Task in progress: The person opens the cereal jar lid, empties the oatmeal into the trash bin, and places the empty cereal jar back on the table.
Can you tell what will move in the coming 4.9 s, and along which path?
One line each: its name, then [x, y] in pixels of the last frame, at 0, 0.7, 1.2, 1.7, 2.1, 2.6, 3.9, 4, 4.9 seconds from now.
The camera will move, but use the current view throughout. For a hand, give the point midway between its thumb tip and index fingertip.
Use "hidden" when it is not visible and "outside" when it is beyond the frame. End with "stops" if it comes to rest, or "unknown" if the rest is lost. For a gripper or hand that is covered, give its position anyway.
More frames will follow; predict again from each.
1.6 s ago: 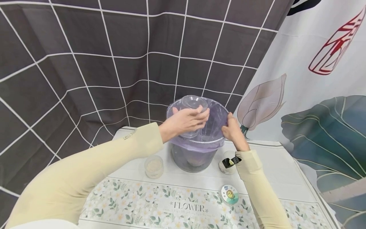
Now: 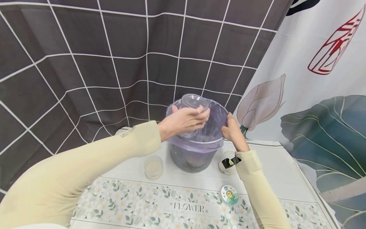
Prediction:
clear plastic cereal jar: [192, 114] [197, 113] [198, 113] [189, 108] [182, 114] [186, 122] [193, 114] [195, 115] [199, 123]
left hand: [192, 111] [196, 109] [196, 110] [190, 104] [189, 111] [182, 116] [187, 119] [191, 118] [202, 127]

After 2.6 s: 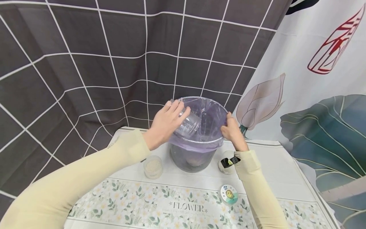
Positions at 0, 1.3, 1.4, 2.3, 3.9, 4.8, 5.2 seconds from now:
clear plastic cereal jar: [185, 122] [192, 114] [194, 115] [198, 123] [214, 142] [213, 154] [212, 160]
left hand: [181, 116] [187, 118] [190, 118] [202, 127] [218, 149] [216, 158] [216, 164]

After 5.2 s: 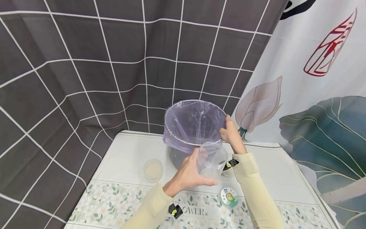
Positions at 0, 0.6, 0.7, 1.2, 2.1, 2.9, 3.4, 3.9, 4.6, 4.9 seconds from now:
clear plastic cereal jar: [210, 162] [210, 172] [210, 174] [209, 181] [206, 186] stops
left hand: [214, 165] [213, 177] [213, 178] [212, 184] [208, 189] [206, 191] stops

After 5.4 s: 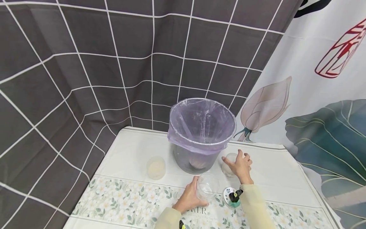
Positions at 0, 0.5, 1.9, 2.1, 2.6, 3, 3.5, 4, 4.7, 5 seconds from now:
clear plastic jar of oatmeal: [230, 165] [231, 166] [211, 174] [205, 176] [198, 178] [197, 180] [196, 182] [195, 182] [193, 185] [191, 187]
clear plastic jar lid: [232, 159] [233, 160] [220, 171] [214, 173] [207, 175] [206, 175] [205, 175] [204, 176] [203, 180] [202, 182]
left hand: [208, 191] [208, 191] [209, 180] [207, 179] [199, 178] [200, 180] [201, 182] [200, 184] [201, 190] [199, 192]
right hand: [236, 154] [235, 159] [219, 166] [212, 169] [207, 170] [207, 167] [205, 168] [200, 170] [198, 176] [197, 177]

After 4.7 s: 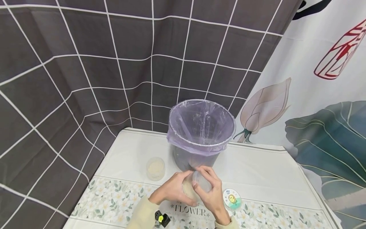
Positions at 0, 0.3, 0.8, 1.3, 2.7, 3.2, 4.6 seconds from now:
left hand: [200, 191] [199, 194] [198, 196] [197, 190] [194, 187] [194, 188] [193, 184]
right hand: [197, 177] [196, 178] [196, 181] [197, 175] [197, 181] [194, 186] [200, 177]

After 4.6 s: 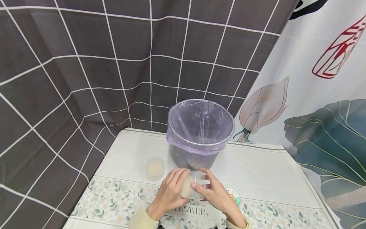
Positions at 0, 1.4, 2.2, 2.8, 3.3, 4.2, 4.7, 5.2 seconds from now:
clear plastic jar of oatmeal: [186, 185] [186, 188] [186, 189] [187, 185] [187, 181] [184, 174] [183, 171] [182, 167]
clear plastic jar lid: [200, 183] [199, 187] [203, 187] [211, 184] [217, 181] [226, 176] stops
left hand: [192, 184] [192, 188] [192, 190] [191, 185] [189, 181] [187, 175] [186, 171] [184, 167]
right hand: [198, 176] [195, 187] [199, 185] [208, 180] [214, 175] [224, 173] [225, 173] [227, 173]

